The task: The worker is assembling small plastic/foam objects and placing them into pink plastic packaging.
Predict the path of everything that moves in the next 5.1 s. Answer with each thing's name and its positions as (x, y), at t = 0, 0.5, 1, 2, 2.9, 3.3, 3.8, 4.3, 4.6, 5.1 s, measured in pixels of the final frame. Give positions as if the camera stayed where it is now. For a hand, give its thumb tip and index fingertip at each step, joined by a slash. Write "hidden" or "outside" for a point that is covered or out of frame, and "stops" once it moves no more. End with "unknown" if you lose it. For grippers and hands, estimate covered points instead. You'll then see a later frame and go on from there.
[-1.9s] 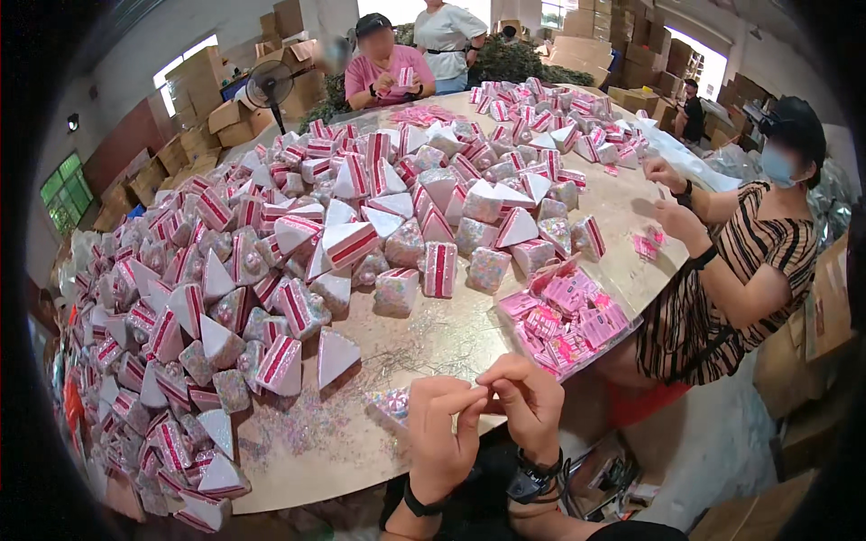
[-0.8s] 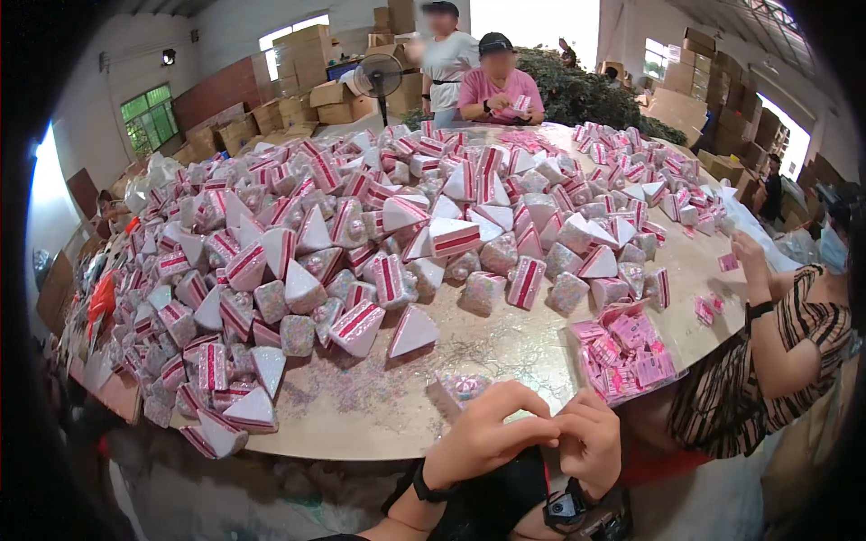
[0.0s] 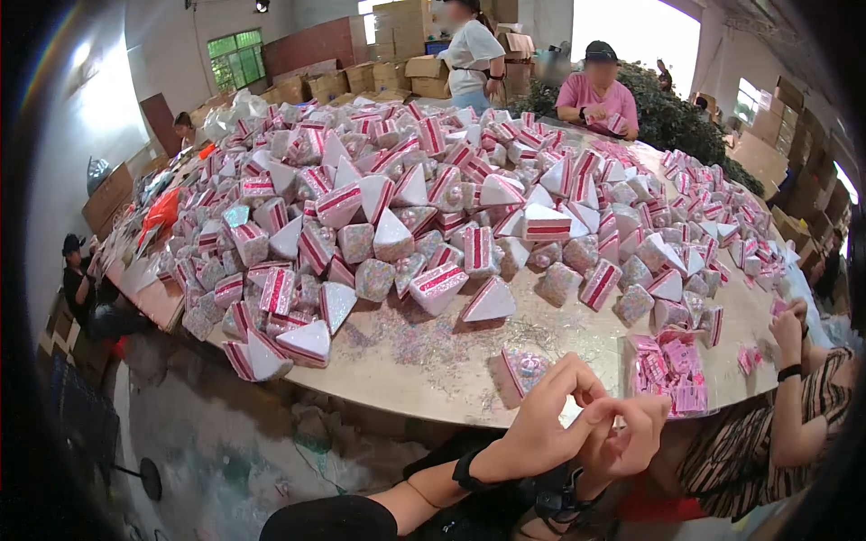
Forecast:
sprinkled foam cake slice ornament: (521, 373) (521, 373) (521, 373) (528, 374) (514, 370) (520, 373) (525, 371) (548, 373) stops
pink paper hang tag: hidden hidden hidden (570, 397) hidden hidden hidden (577, 440) (583, 448) (593, 471)
left hand: (610, 404)/(595, 398) (608, 401)/(596, 388) (561, 407)/(549, 339) (546, 383)/(531, 342) (525, 393)/(544, 369) (527, 395)/(551, 371) (534, 395)/(552, 368) (553, 410)/(556, 380) (554, 421)/(567, 406) (540, 438)/(546, 436)
right hand: (600, 400)/(612, 401) (610, 402)/(618, 397) (592, 392)/(598, 383) (552, 391)/(557, 379) (546, 395)/(549, 384) (558, 395)/(554, 388) (547, 408)/(544, 400) (564, 394)/(563, 380) (562, 417)/(564, 405) (556, 441)/(554, 427)

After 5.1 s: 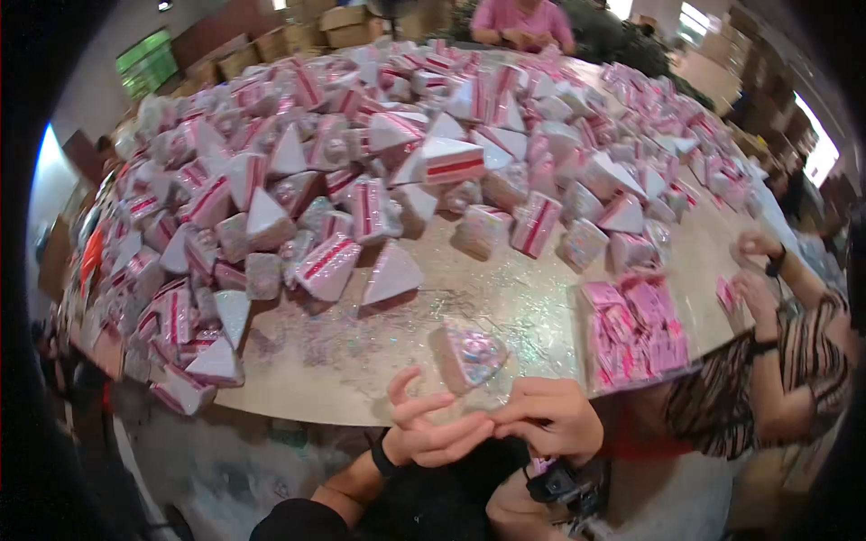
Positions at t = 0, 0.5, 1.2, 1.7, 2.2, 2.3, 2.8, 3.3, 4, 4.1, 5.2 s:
pink paper hang tag: (539, 467) (517, 452) (521, 385) (523, 340) (516, 339) (518, 340) (496, 365) (493, 367) hidden hidden (500, 377)
left hand: (473, 426)/(475, 428) (465, 408)/(448, 404) (468, 384)/(444, 361) (492, 375)/(448, 315) (494, 383)/(449, 320) (495, 383)/(450, 323) (488, 384)/(457, 333) (492, 378)/(466, 334) (474, 368)/(481, 348) (475, 368)/(484, 348) (487, 379)/(465, 343)
right hand: (487, 434)/(479, 421) (471, 418)/(465, 400) (499, 384)/(476, 368) (501, 344)/(494, 336) (499, 344)/(491, 336) (501, 347)/(494, 339) (507, 357)/(495, 349) (511, 366)/(493, 354) (513, 382)/(500, 369) (516, 383)/(504, 369) (518, 373)/(497, 363)

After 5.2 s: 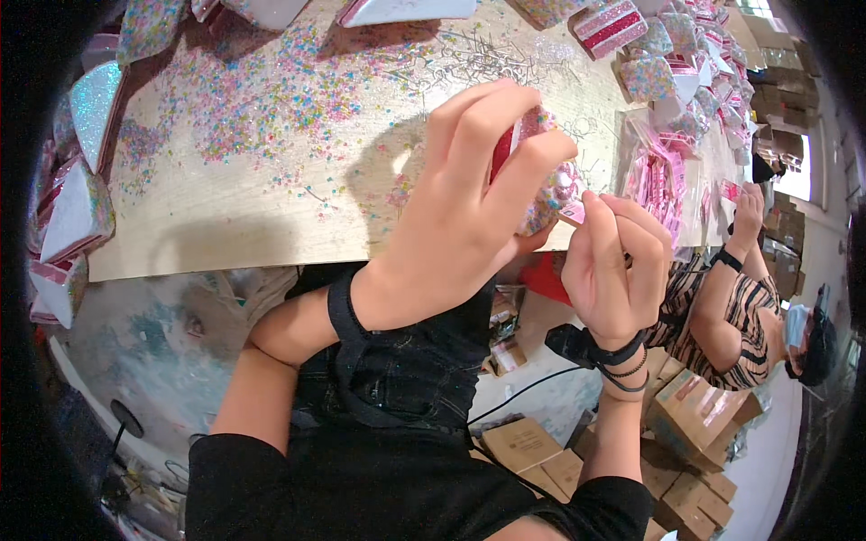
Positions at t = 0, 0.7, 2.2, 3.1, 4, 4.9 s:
sprinkled foam cake slice ornament: (536, 169) (532, 167) (509, 139) (504, 183) (509, 163) (485, 169)
pink paper hang tag: (574, 211) (571, 209) (558, 222) hidden (541, 227) hidden
left hand: (539, 203)/(564, 149) (526, 196)/(554, 139) (540, 175)/(563, 141) (511, 204)/(536, 159) (522, 184)/(550, 136) (505, 211)/(499, 116)
right hand: (590, 212)/(588, 194) (589, 206)/(592, 182) (588, 211)/(591, 192) (552, 229)/(560, 205) (561, 226)/(570, 209) (523, 206)/(539, 182)

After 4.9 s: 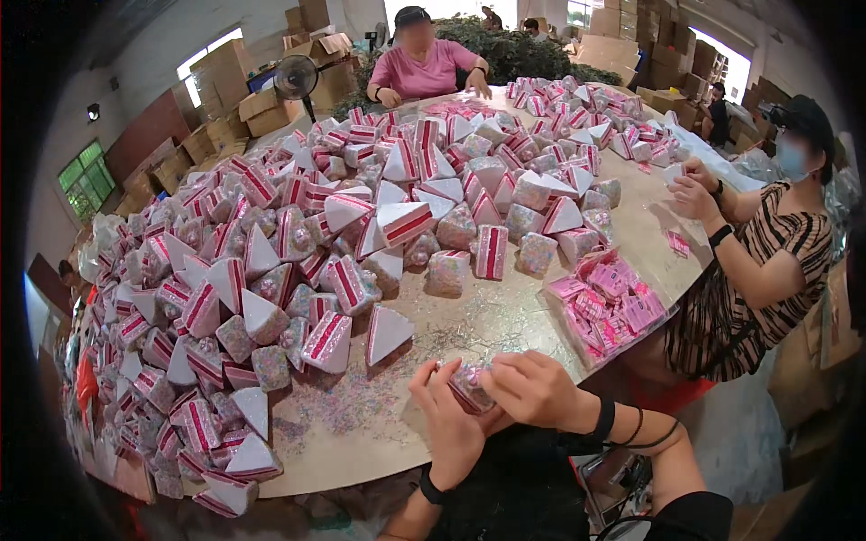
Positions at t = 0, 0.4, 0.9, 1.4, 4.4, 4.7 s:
left hand: (503, 399)/(455, 361) (500, 386)/(465, 349) (496, 391)/(470, 360) (493, 392)/(476, 360) (503, 401)/(497, 387) (496, 400)/(491, 387)
right hand: (498, 393)/(493, 377) (516, 385)/(518, 379) (507, 395)/(504, 380) (510, 375)/(510, 369) unknown

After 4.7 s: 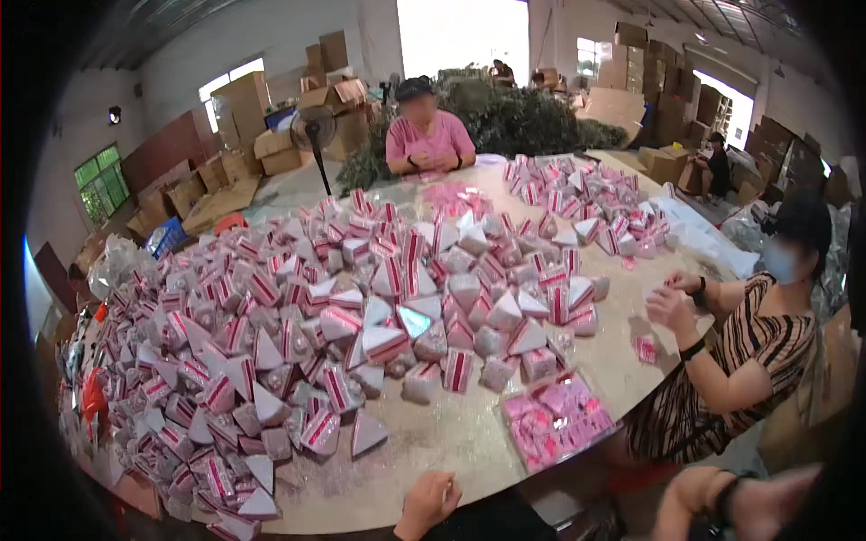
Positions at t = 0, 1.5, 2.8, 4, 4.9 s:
pink paper hang tag: hidden (569, 410) (501, 477) (442, 500) (448, 496)
left hand: (456, 483)/(452, 474) (382, 456)/(362, 441) (431, 499)/(410, 473) (457, 520)/(451, 515) (454, 515)/(450, 510)

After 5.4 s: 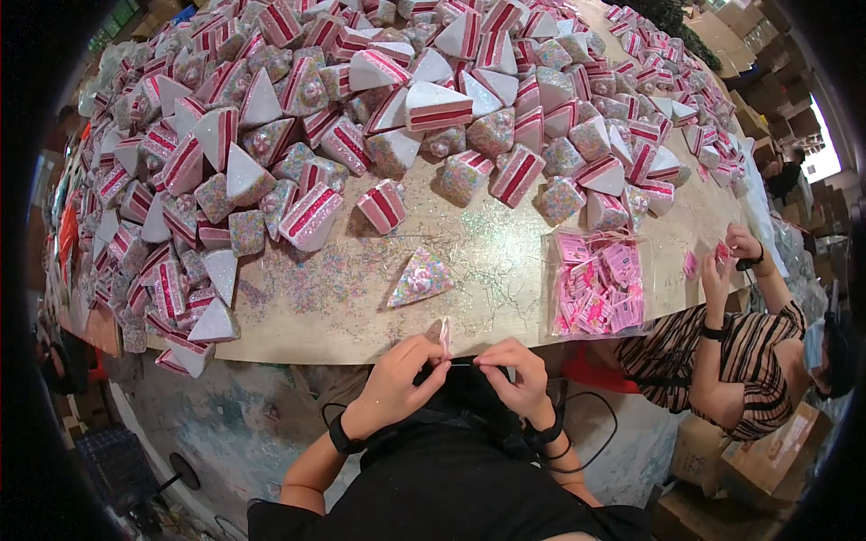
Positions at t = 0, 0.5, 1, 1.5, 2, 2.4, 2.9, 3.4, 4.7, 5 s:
pink paper hang tag: (445, 338) (453, 358) (458, 365) (452, 357) (453, 350) (460, 380) (474, 396) (461, 388) hidden hidden
left hand: (446, 368)/(445, 356) (456, 378)/(453, 367) (452, 374)/(453, 365) (446, 362)/(441, 355) (444, 362)/(443, 355) (441, 362)/(440, 360) (452, 387)/(460, 374) (435, 358)/(433, 353) (414, 289)/(395, 257) (429, 313)/(418, 274)
right hand: (481, 365)/(482, 359) (476, 364)/(475, 360) (473, 359)/(469, 351) (465, 343)/(461, 339) (463, 344)/(458, 338) (456, 354)/(448, 354) (459, 383)/(439, 370) (451, 374)/(447, 362) (487, 329)/(488, 325) (465, 310)/(471, 302)

